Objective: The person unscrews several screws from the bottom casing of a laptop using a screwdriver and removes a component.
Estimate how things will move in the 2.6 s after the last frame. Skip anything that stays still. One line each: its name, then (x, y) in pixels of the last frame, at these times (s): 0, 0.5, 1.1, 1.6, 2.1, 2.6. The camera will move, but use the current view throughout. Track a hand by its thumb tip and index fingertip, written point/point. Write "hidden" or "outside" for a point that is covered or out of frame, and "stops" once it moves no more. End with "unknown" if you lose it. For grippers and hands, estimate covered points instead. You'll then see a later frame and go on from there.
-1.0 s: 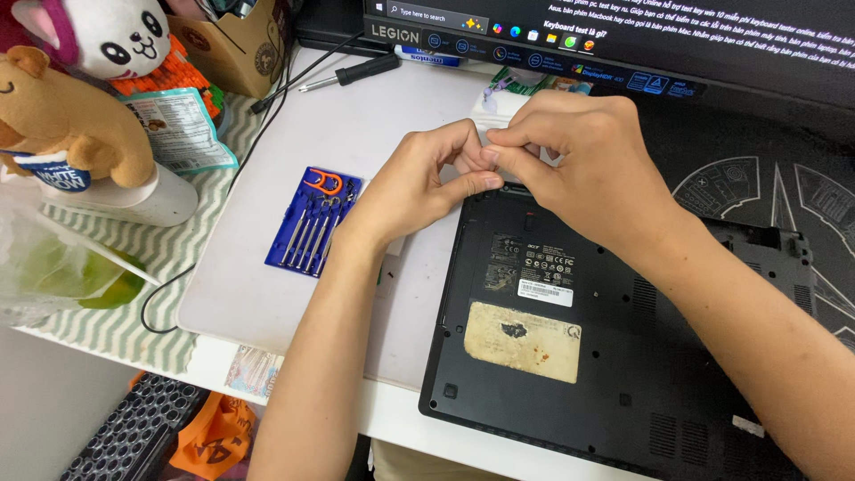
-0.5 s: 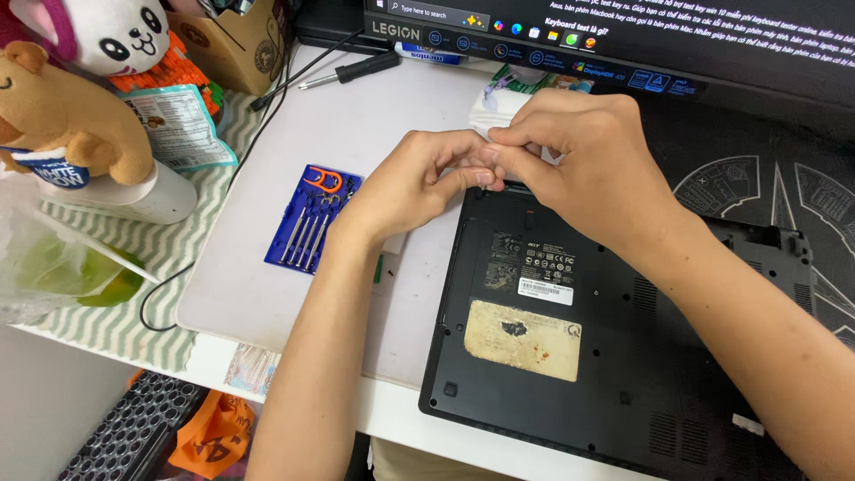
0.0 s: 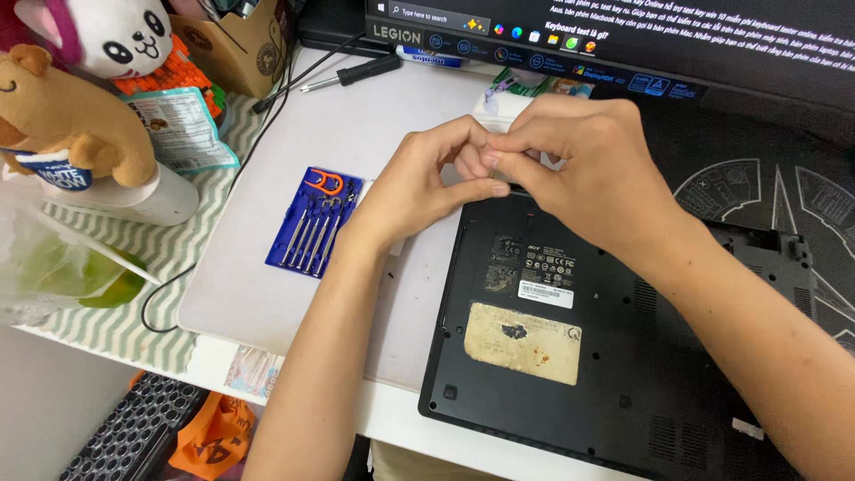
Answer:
black Acer laptop: (625, 335) (625, 335) (625, 335) (645, 346) (632, 396) (637, 373)
small silver precision screwdriver: (486, 150) (485, 163) hidden hidden hidden (544, 226)
left hand: (505, 191)/(495, 168) (515, 194)/(494, 172) (474, 172)/(491, 168) (487, 227)/(472, 239) (459, 314)/(447, 266) (460, 320)/(455, 276)
right hand: (486, 155)/(486, 156) (475, 171)/(493, 170) (799, 205)/(772, 202) (827, 361)/(809, 353) (799, 426)/(804, 413) (542, 215)/(532, 242)

